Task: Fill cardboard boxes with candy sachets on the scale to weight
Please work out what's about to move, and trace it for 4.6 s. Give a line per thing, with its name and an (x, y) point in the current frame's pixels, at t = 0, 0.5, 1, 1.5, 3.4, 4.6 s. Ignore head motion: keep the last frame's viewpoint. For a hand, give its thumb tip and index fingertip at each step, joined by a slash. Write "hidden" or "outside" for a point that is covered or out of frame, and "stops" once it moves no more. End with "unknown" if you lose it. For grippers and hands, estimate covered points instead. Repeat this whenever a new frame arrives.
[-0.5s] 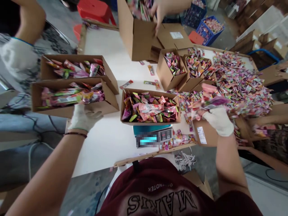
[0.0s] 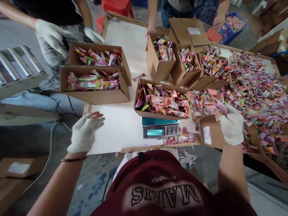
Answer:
open cardboard box of candy sachets: (162, 101) (162, 101) (162, 101) (162, 101) hidden (99, 85)
open cardboard box of candy sachets: (161, 55) (161, 55) (161, 55) (161, 55) hidden (160, 105)
handful of candy sachets: (219, 108) (212, 117) (195, 110) (199, 111) hidden hidden
left hand: (101, 116)/(100, 114) (153, 98)/(156, 92) (137, 103)/(139, 93) (143, 105)/(148, 99) unknown
right hand: (215, 112)/(214, 111) (212, 121)/(211, 117) (195, 111)/(191, 110) (197, 111)/(195, 112) unknown

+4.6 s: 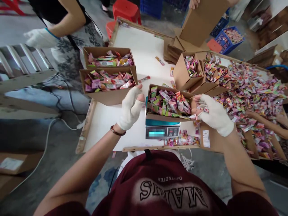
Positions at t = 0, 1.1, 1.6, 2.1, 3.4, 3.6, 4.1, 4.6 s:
open cardboard box of candy sachets: (170, 103) (170, 103) (170, 103) (170, 103) (90, 110) (99, 102) (106, 81) (108, 82)
open cardboard box of candy sachets: (188, 71) (188, 71) (188, 71) (188, 71) (185, 69) (187, 71) (167, 105) (167, 105)
handful of candy sachets: (199, 108) (190, 101) (192, 102) (198, 103) hidden hidden hidden hidden
left hand: (143, 96)/(143, 85) (160, 98)/(161, 86) (165, 100)/(167, 92) (173, 108)/(182, 103) (93, 125)/(100, 122) (103, 113)/(106, 114) (117, 91)/(114, 87) (119, 117)/(119, 110)
right hand: (193, 110)/(194, 99) (188, 105)/(182, 100) (188, 106)/(187, 95) (193, 104)/(192, 99) (183, 72)/(185, 73) (193, 83)/(197, 84) (180, 123)/(178, 124) (195, 115)/(191, 108)

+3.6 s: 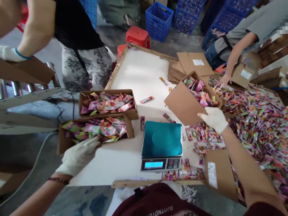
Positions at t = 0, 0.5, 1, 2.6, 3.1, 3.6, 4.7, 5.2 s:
open cardboard box of candy sachets: (95, 132) (107, 108) stops
open cardboard box of candy sachets: (193, 99) (170, 141) (170, 145) (170, 145) (170, 145) (170, 145) (161, 140) (140, 131)
open cardboard box of candy sachets: (215, 103) (215, 103) (215, 103) (215, 103) (215, 103) (215, 103) (215, 103) (210, 99)
left hand: (98, 147)/(101, 145) (117, 121)/(115, 115) (112, 160)/(114, 148) (134, 160)/(136, 150) (144, 168)/(147, 155) (165, 166)/(170, 155) (154, 159)/(162, 156) unknown
right hand: (199, 114)/(204, 114) (184, 164)/(182, 164) (204, 168)/(199, 158) (210, 154)/(207, 143) unknown

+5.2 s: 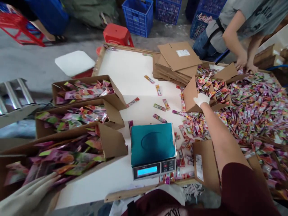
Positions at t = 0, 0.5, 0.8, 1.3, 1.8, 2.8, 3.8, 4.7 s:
open cardboard box of candy sachets: (116, 147) (91, 141) (76, 137) stops
open cardboard box of candy sachets: (198, 93) (181, 118) (161, 140) (161, 145) stops
few pink candy sachets: hidden hidden hidden hidden hidden hidden (175, 146) (199, 152)
right hand: (191, 96)/(195, 96) (193, 138)/(198, 140) (178, 161)/(178, 160) (195, 169)/(194, 156) (161, 154)/(159, 152) (161, 142)/(157, 133) (182, 155)/(171, 146) (200, 152)/(194, 147)

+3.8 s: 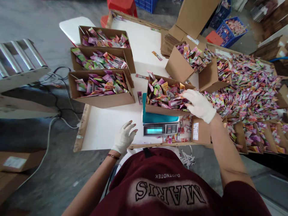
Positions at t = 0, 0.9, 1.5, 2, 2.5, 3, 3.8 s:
few pink candy sachets: (182, 97) (200, 100) (192, 94) (232, 92) hidden hidden hidden
pink candy sachet: hidden hidden hidden hidden hidden (189, 127) (178, 104)
left hand: (136, 129)/(136, 126) (140, 101)/(141, 97) (160, 99)/(162, 93) (165, 98)/(166, 94) (175, 113)/(173, 103) (166, 111)/(163, 110) (164, 114)/(162, 113)
right hand: (186, 104)/(179, 98) (201, 100)/(197, 98) (194, 95)/(190, 95) (235, 91)/(232, 91) (209, 119)/(211, 115) (189, 132)/(189, 130) (197, 118)/(198, 117)

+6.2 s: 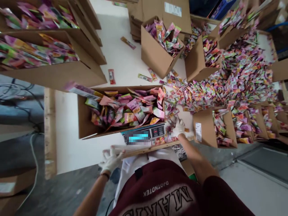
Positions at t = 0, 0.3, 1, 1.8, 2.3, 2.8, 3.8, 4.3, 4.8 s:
handful of candy sachets: hidden (178, 107) (182, 89) (169, 92) hidden hidden hidden hidden hidden
orange candy sachet: hidden hidden hidden hidden hidden (174, 128) (171, 131) (170, 133) (173, 137)
left hand: (124, 151)/(113, 145) (130, 151)/(114, 148) (131, 152)/(114, 148) (132, 152)/(115, 147) (133, 153)/(116, 148) (130, 157)/(116, 149) (43, 145)/(44, 128) (101, 132)/(106, 120) (89, 140)/(95, 128)

